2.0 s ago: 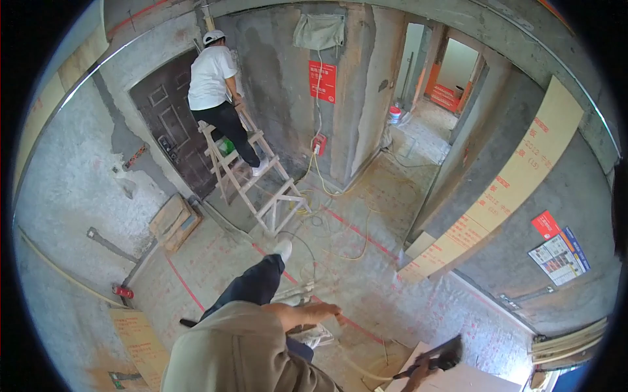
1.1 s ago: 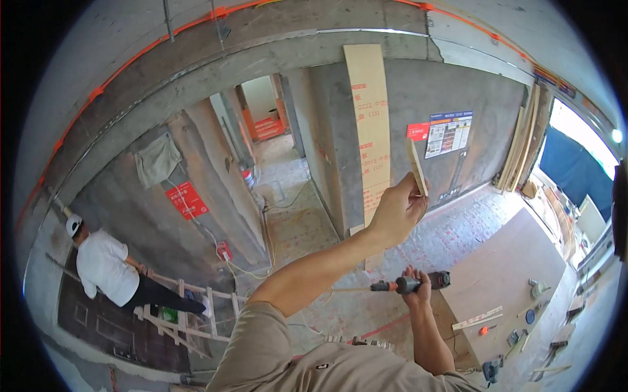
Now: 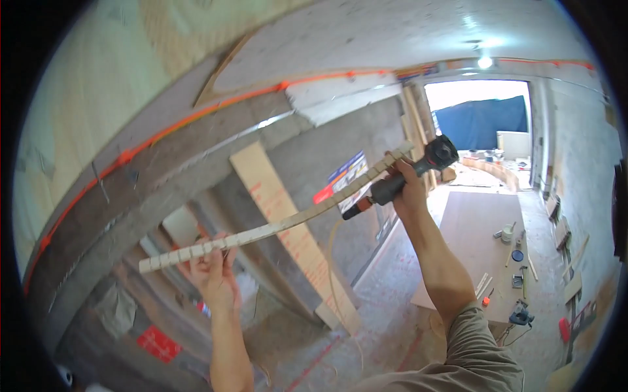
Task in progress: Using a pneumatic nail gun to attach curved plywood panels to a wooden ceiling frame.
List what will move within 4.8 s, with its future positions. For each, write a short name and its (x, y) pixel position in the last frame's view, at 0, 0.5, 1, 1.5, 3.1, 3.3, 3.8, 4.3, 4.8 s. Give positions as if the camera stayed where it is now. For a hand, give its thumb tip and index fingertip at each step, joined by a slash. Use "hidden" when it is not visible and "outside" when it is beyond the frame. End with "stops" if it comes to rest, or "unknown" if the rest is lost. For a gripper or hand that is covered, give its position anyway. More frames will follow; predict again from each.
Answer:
grey pneumatic nail gun: (407, 174) (476, 63) (521, 61) (526, 64) (502, 51) (506, 48) (517, 51) stops
notched flexible plywood strip: (285, 223) (295, 101) (309, 43) (318, 32) (196, 74) (189, 77) (160, 100) (155, 105) (194, 70)
left hand: (218, 251)/(208, 238) (170, 183)/(163, 163) (155, 142)/(157, 123) (156, 133)/(163, 114) (133, 116)/(130, 102) (125, 118)/(128, 101) (118, 132)/(126, 113) (98, 159)/(113, 137) (100, 167)/(109, 140)
right hand: (399, 161)/(394, 154) (463, 32)/(447, 21) (510, 22)/(506, 23) (519, 2)/outside (518, 8)/outside (523, 7)/outside (540, 17)/outside (528, 4)/outside outside

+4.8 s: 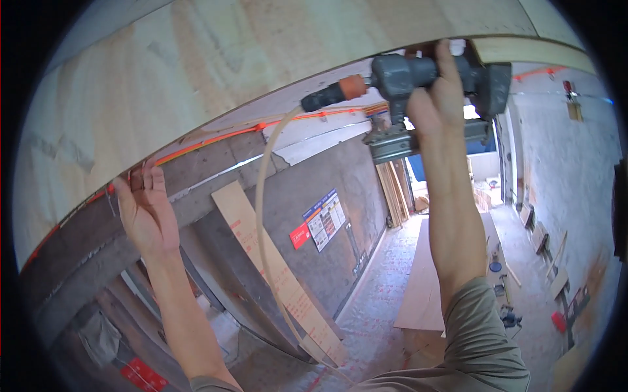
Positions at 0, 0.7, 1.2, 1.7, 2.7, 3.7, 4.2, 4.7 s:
grey pneumatic nail gun: (437, 88) (440, 93) (442, 92) (439, 93) (440, 92) (414, 255) (408, 134) (409, 122)
notched flexible plywood strip: (216, 120) (290, 89) (288, 87) (279, 90) (290, 87) (258, 96) (235, 94) (236, 91)
left hand: (117, 183)/(125, 161) (128, 151)/(152, 128) (178, 111)/(199, 99) (176, 121)/(191, 107) (167, 125)/(187, 108) (168, 124)/(186, 109) (150, 133)/(167, 116) (151, 131)/(169, 113)
right hand: (439, 40)/(432, 32) (431, 41)/(424, 40) (432, 40)/(424, 40) (434, 42)/(426, 38) (426, 43)/(421, 39) (397, 253)/(403, 256) (411, 124)/(410, 131) (433, 103)/(412, 120)

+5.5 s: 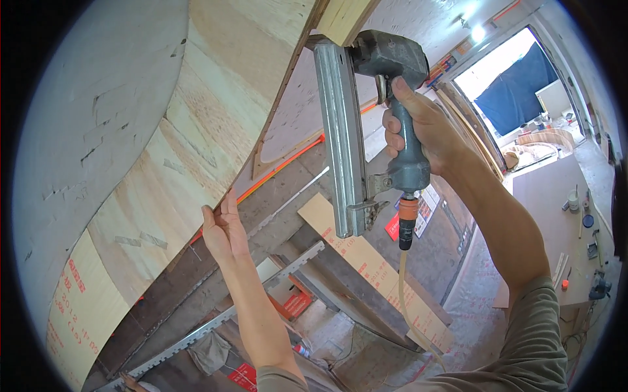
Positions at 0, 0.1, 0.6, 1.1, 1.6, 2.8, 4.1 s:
grey pneumatic nail gun: (381, 116) (381, 110) (381, 108) (381, 107) (382, 103) (383, 104) (406, 183)
notched flexible plywood strip: (250, 157) (251, 156) (250, 155) (250, 153) (250, 153) (250, 154) (229, 195)
left hand: (203, 207)/(207, 190) (203, 207)/(208, 189) (199, 208)/(207, 188) (202, 207)/(206, 188) (200, 208)/(208, 188) (201, 207)/(209, 188) (208, 219)/(215, 205)
right hand: (396, 75)/(393, 105) (398, 71)/(393, 101) (396, 66)/(389, 98) (374, 85)/(386, 102) (374, 79)/(387, 96) (374, 82)/(387, 96) (400, 165)/(408, 173)

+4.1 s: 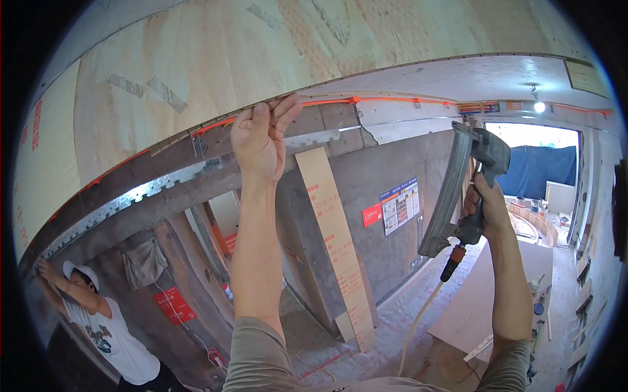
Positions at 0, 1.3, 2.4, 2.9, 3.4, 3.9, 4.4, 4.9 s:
grey pneumatic nail gun: (471, 186) (291, 187) (284, 180) (235, 193) (193, 202) (187, 202) (183, 203) (179, 206)
notched flexible plywood strip: (304, 89) (202, 124) (267, 89) (246, 84) (243, 107) (262, 128) (263, 137) (255, 137)
left hand: (260, 103)/(275, 92) (134, 153)/(142, 148) (111, 170)/(119, 155) (102, 170)/(114, 159) (108, 171)/(121, 152) (136, 167)/(144, 157) (140, 167)/(146, 158) (132, 169)/(141, 161)
right hand: (478, 169)/(474, 178) (289, 171)/(295, 179) (285, 171)/(287, 184) (235, 180)/(240, 192) (194, 189)/(196, 203) (189, 189)/(181, 202) (187, 189)/(179, 201) (183, 194)/(173, 205)

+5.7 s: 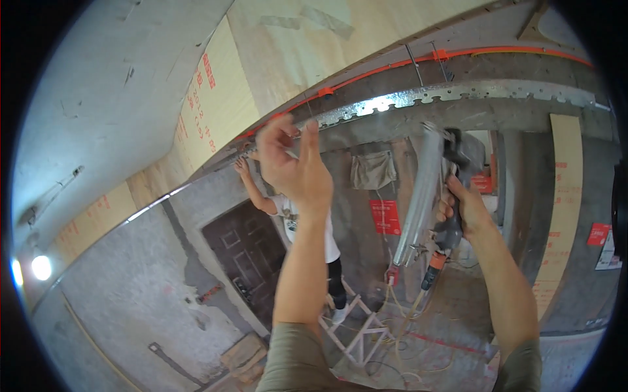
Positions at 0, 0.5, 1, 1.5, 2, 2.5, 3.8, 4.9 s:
grey pneumatic nail gun: (444, 188) (499, 256) (549, 324) (563, 353) (560, 364) (565, 374) hidden hidden
notched flexible plywood strip: (422, 35) (422, 35) (422, 35) (422, 35) (422, 35) (422, 35) (422, 35) outside
left hand: (311, 121)/(293, 122) (327, 83)/(315, 65) (339, 108)/(318, 82) (477, 21)/outside unknown
right hand: (447, 175)/(448, 183) (506, 246)/(499, 253) (553, 322)/(553, 327) (567, 353)/(565, 358) (565, 361)/(562, 366) unknown

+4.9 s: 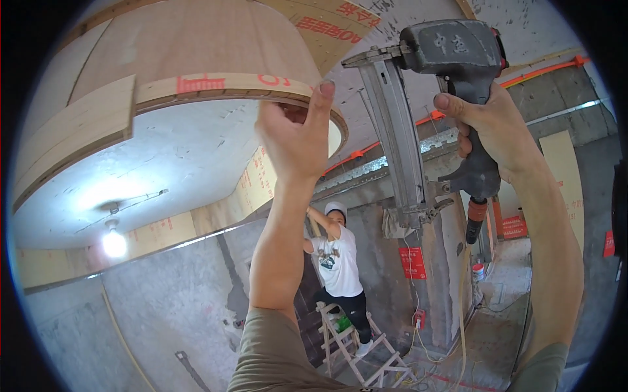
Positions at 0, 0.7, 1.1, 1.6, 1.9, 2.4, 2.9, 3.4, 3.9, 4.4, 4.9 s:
grey pneumatic nail gun: (442, 113) (427, 97) (421, 99) (421, 102) (426, 100) (425, 99) (423, 96) (426, 96) (425, 84) (432, 108) (409, 95)
notched flexible plywood strip: (329, 111) (318, 110) (321, 109) (330, 105) (330, 102) (340, 109) (337, 110) (342, 109) (345, 117) (342, 116) (334, 111)
left hand: (323, 84)/(305, 93) (331, 96)/(326, 106) (334, 101)/(328, 106) (328, 106)/(330, 99) (327, 103)/(328, 102) (328, 106)/(330, 101) (315, 102)/(325, 101) (325, 104)/(332, 99) (338, 111)/(341, 106) (309, 100)/(292, 92) (318, 100)/(299, 90)
right hand: (434, 99)/(455, 115) (417, 100)/(444, 109) (408, 106)/(446, 119) (410, 104)/(440, 112) (415, 104)/(443, 110) (419, 106)/(449, 116) (415, 100)/(442, 109) (419, 103)/(445, 110) (421, 99)/(447, 99) (424, 110)/(441, 112) (400, 95)/(436, 113)

